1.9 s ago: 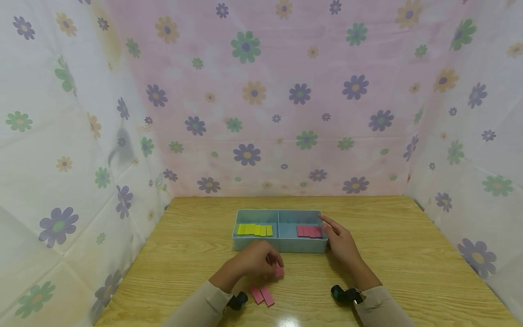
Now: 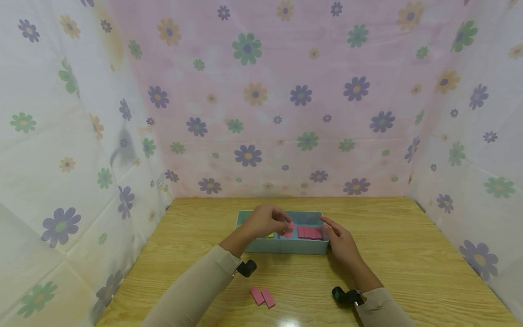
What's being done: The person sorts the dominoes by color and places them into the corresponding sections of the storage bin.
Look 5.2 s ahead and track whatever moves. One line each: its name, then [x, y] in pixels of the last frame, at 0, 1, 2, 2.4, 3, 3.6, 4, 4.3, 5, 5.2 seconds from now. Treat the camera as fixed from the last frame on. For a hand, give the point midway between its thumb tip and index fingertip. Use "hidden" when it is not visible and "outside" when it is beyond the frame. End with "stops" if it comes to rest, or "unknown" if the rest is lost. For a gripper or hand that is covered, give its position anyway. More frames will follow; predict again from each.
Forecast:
pink domino: [289, 230] [294, 218] [293, 222] [295, 225] [293, 232] stops
left hand: [298, 227] [300, 217] [298, 221] [298, 223] [296, 224] [305, 214] [314, 209] stops

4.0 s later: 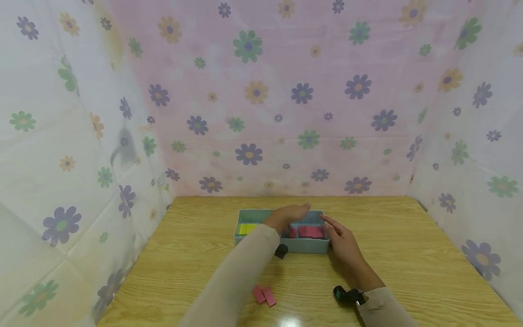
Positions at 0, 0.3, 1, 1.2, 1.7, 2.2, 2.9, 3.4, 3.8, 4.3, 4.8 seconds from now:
pink domino: [270, 297] [270, 297] [270, 297] [270, 297] [270, 297] [270, 297] [270, 297] [270, 297] [270, 295] [274, 289] [277, 282]
left hand: [315, 208] [314, 209] [313, 209] [313, 209] [307, 211] [293, 229] [278, 279] [275, 288] [273, 290] [276, 287] [282, 282]

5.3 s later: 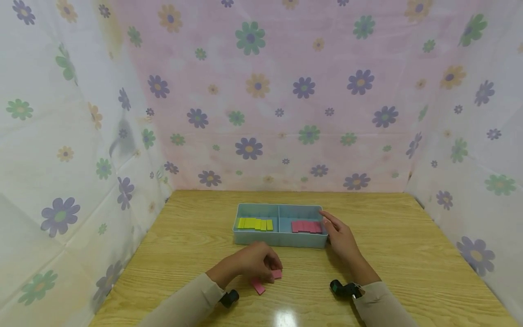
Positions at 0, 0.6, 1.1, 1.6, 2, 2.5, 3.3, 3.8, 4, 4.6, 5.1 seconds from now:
pink domino: [276, 274] [278, 265] [283, 248] [286, 233] [290, 222] [293, 217] [291, 220] [288, 223] [288, 223] [289, 229] [289, 229]
left hand: [283, 278] [284, 265] [291, 248] [293, 230] [297, 220] [299, 214] [297, 217] [295, 220] [295, 220] [294, 219] [302, 200]

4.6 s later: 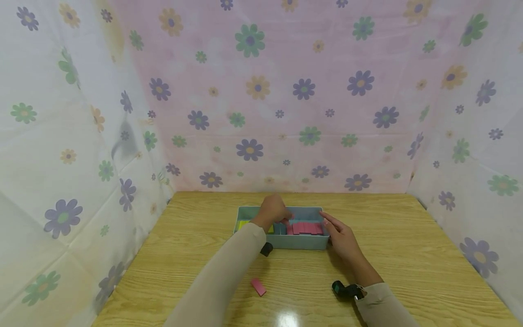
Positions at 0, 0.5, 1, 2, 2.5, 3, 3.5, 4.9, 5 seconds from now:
left hand: [295, 220] [303, 201] unknown

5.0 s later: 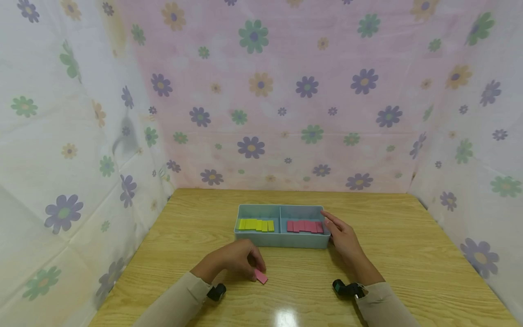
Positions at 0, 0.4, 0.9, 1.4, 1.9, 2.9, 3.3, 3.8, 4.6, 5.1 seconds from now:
pink domino: [261, 276] [262, 275] [265, 269] [272, 255] [279, 240] [285, 219] [286, 217] [285, 220] [285, 226] [285, 227]
left hand: [265, 277] [266, 277] [271, 268] [278, 253] [285, 237] [292, 215] [293, 214] [293, 216] [292, 218] [305, 204]

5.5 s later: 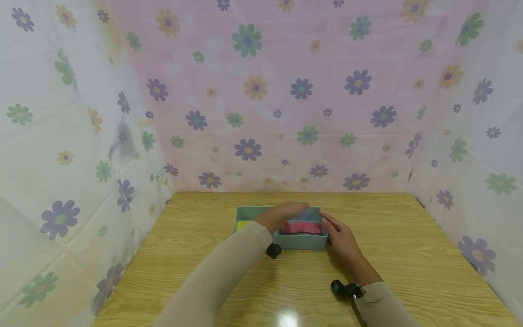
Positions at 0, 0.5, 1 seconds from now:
left hand: [314, 205] [313, 208] [290, 199]

